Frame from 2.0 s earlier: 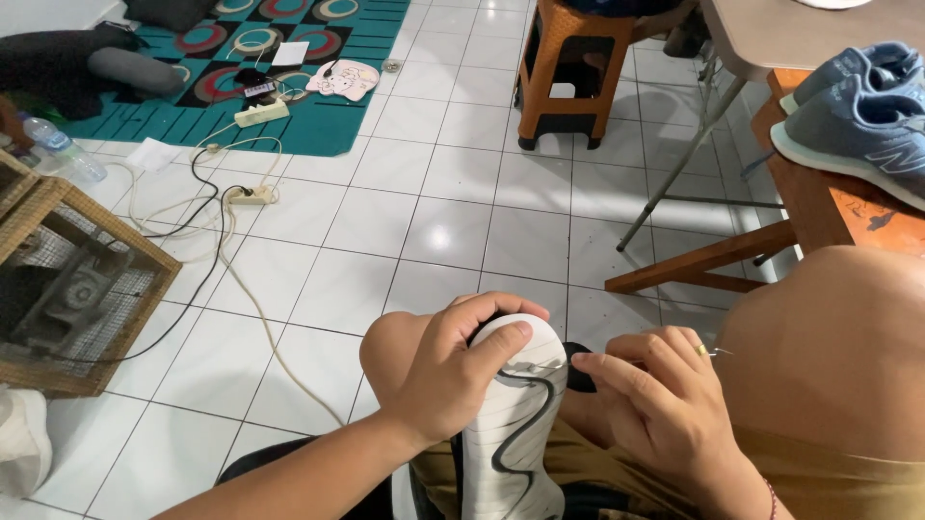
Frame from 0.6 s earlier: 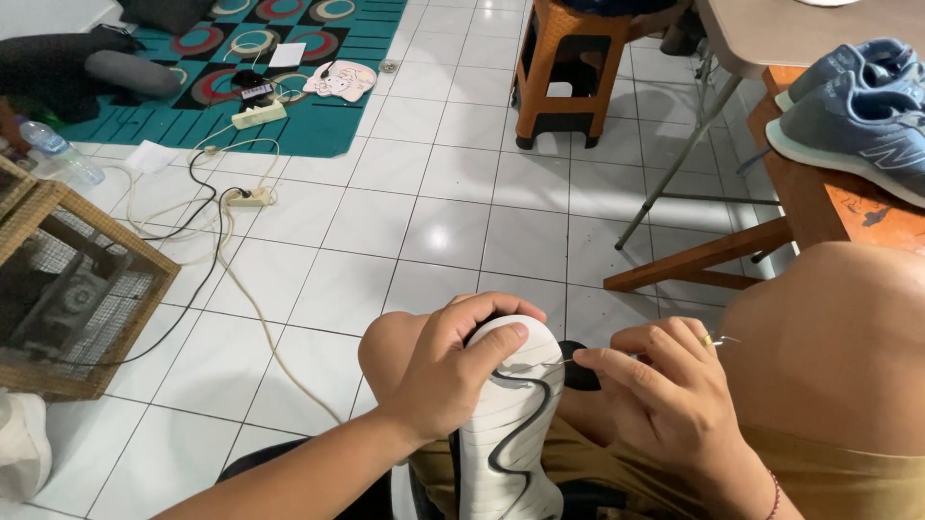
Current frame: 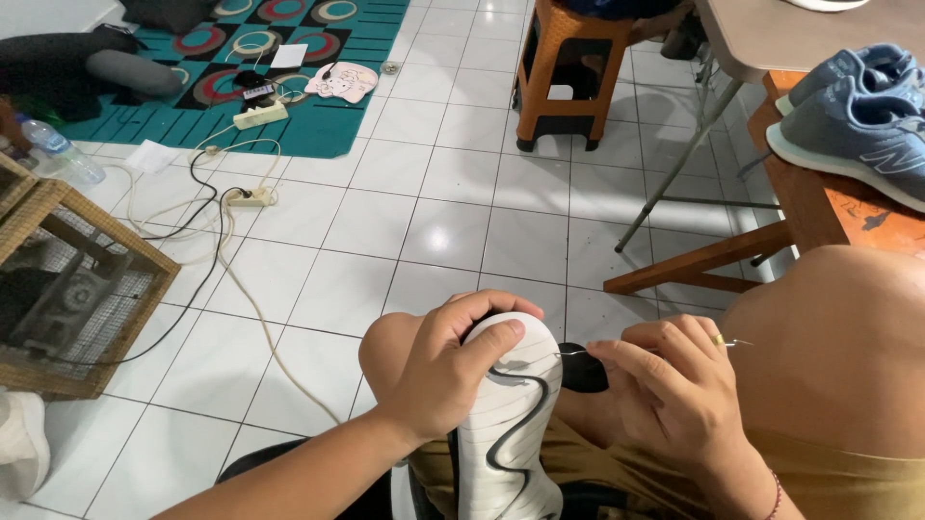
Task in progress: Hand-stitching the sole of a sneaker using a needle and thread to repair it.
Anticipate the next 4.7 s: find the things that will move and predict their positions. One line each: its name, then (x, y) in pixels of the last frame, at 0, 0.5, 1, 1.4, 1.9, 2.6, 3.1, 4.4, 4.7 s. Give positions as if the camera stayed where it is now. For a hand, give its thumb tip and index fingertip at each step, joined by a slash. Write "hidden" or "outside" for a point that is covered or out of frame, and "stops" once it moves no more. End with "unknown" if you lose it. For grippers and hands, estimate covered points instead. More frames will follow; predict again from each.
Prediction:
thin metal hooked needle tool: (655, 348) (675, 338) (635, 368) (637, 363) (644, 349) (666, 330) (665, 332) (648, 341) (674, 325)
right hand: (623, 345)/(599, 346) (642, 338)/(616, 337) (627, 371)/(575, 365) (633, 368)/(574, 362) (626, 350)/(590, 353) (628, 329)/(613, 328) (631, 332)/(617, 329) (624, 342)/(596, 348) (632, 326)/(614, 326)

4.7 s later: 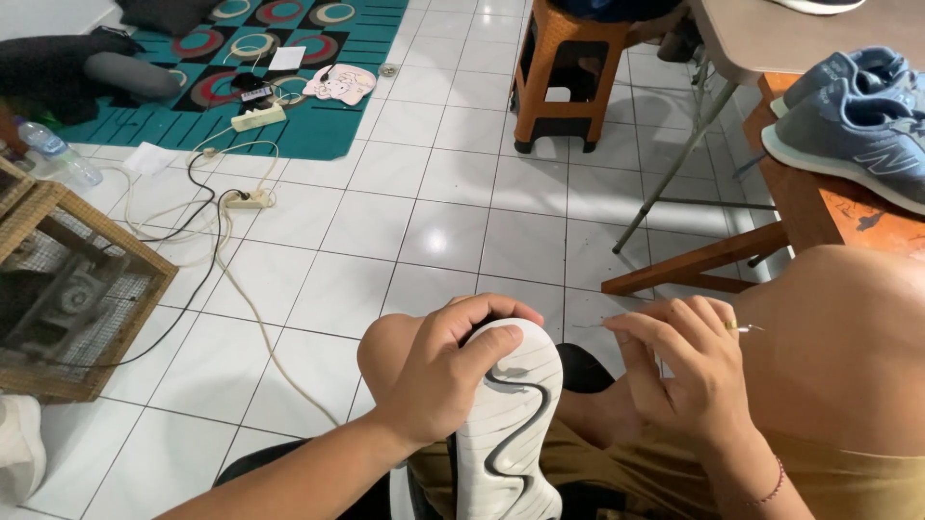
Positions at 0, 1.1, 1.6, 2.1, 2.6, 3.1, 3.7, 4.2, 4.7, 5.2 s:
thin metal hooked needle tool: (672, 326) (602, 384) (613, 381) (621, 385) (656, 370) (629, 375) (597, 389) (590, 388) (622, 378) (659, 369)
right hand: (631, 328)/(613, 328) (587, 391)/(534, 384) (572, 390)/(549, 383) (594, 392)/(556, 383) (646, 378)/(599, 369) (640, 387)/(577, 372) (560, 400)/(543, 386) (572, 397)/(531, 388) (616, 384)/(563, 376) (646, 374)/(597, 370)

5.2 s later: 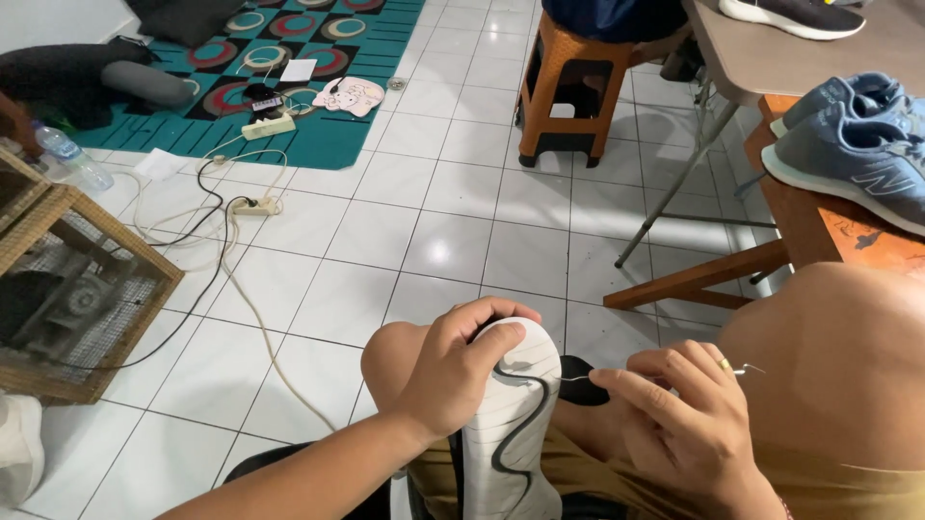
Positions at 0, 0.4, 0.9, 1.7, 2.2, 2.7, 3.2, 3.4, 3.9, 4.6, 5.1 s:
thin metal hooked needle tool: (661, 376) (652, 371) (647, 372) (648, 370) (647, 371) (646, 372) (633, 382) (626, 383) (629, 381) (637, 374) (637, 377)
left hand: (517, 324)/(540, 331) (518, 322)/(541, 328) (519, 321)/(542, 327) (517, 322)/(540, 327) (518, 323)/(540, 328) (519, 323)/(540, 328) (551, 339)/(561, 338) (557, 348)/(549, 350) (553, 342)/(543, 348) (531, 320)/(546, 316) (526, 319)/(554, 318)
right hand: (648, 380)/(600, 376) (634, 373)/(594, 371) (620, 375)/(592, 372) (619, 375)/(597, 366) (608, 376)/(594, 367) (608, 375)/(594, 366) (604, 369)/(590, 354) (602, 374)/(586, 355) (604, 371)/(592, 353) (616, 367)/(607, 349) (609, 373)/(604, 351)

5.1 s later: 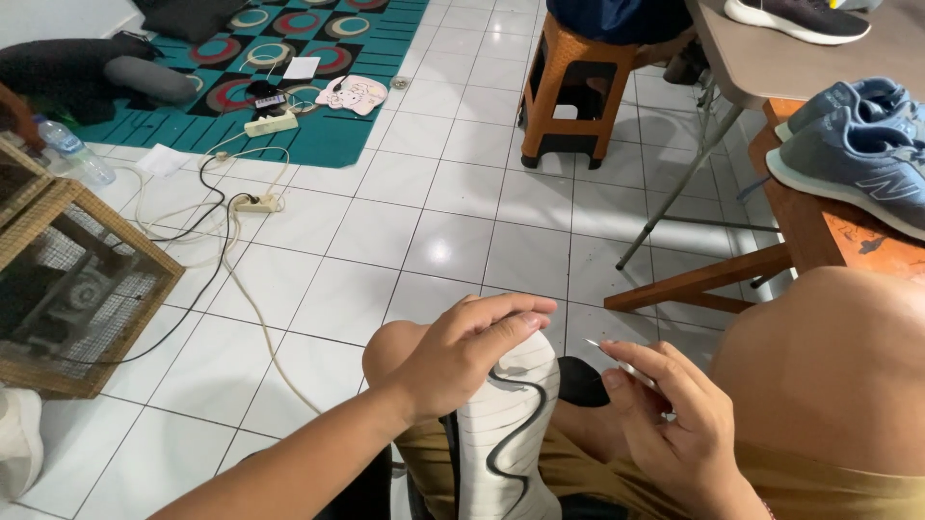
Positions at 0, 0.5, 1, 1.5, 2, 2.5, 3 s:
thin metal hooked needle tool: (642, 377) (643, 378) (624, 381) (569, 400) (583, 391) (642, 359) (615, 318)
left hand: (533, 317)/(560, 317) (511, 304)/(534, 341) (474, 273)/(518, 306) (490, 279)/(528, 304) (496, 284)/(529, 307) (495, 285)/(528, 306) (529, 305)/(545, 291)
right hand: (614, 372)/(609, 350) (616, 373)/(610, 351) (605, 387)/(583, 371) (552, 405)/(534, 389) (556, 400)/(537, 386) (613, 360)/(596, 346) (621, 329)/(619, 288)

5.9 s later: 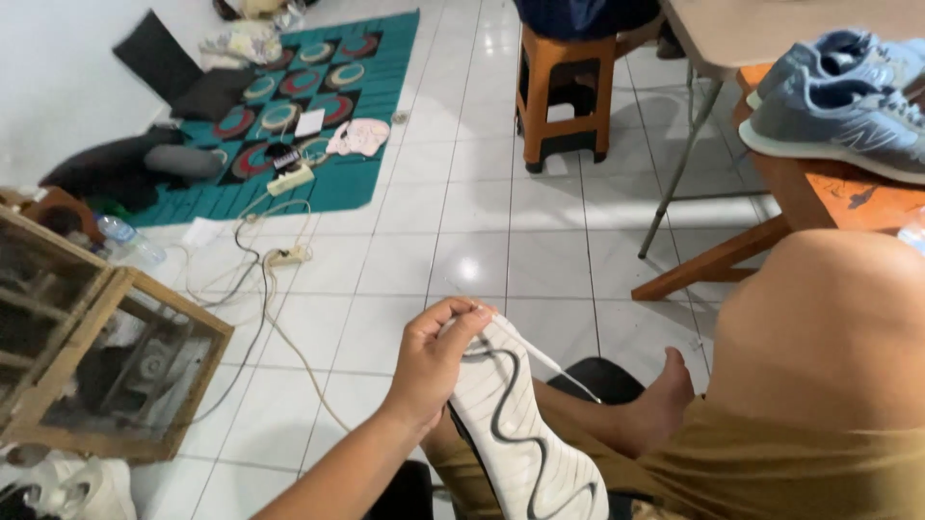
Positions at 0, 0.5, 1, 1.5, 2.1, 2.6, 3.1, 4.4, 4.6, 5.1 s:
thin metal hooked needle tool: (542, 357) (526, 354) (537, 353) (533, 334) (599, 300) (609, 308) (606, 302) (582, 318) (586, 311) (588, 313)
left hand: (484, 314)/(490, 324) (484, 317)/(487, 328) (494, 317)/(500, 328) (483, 322)/(495, 324) (458, 291)/(507, 315) (461, 291)/(505, 313) (467, 294)/(507, 317) (479, 299)/(511, 318) stops

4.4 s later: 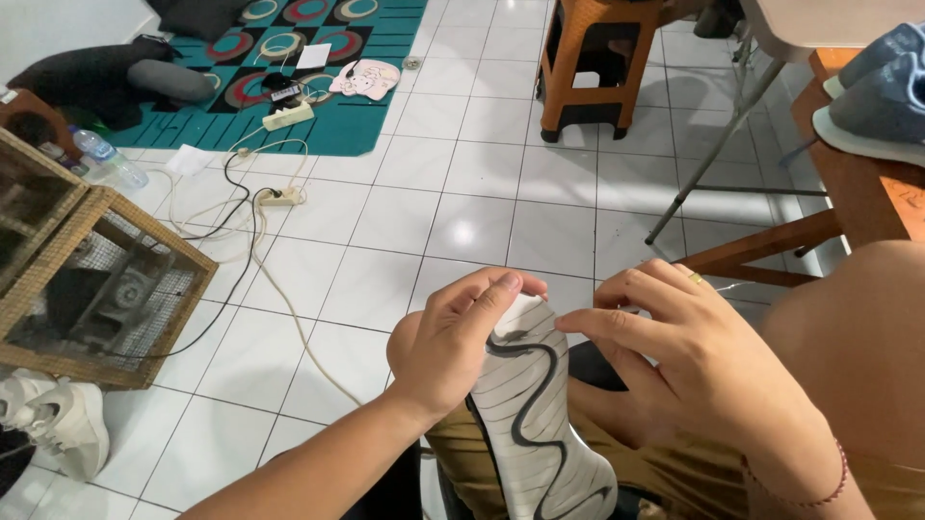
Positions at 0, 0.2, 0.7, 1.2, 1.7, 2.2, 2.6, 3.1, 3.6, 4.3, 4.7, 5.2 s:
thin metal hooked needle tool: (636, 309) (639, 301) (641, 303) (654, 294) (660, 292) (657, 297) (656, 295) (657, 293) (660, 292) (641, 302) (657, 293) (679, 278)
right hand: (579, 347)/(564, 326) (599, 322)/(568, 321) (603, 319)/(569, 317) (627, 308)/(588, 304) (633, 306)/(597, 301) (618, 313)/(582, 310) (618, 312)/(582, 308) (619, 311)/(585, 307) (626, 309)/(593, 304) (603, 318)/(569, 319) (622, 306)/(586, 306) (641, 298)/(612, 289)

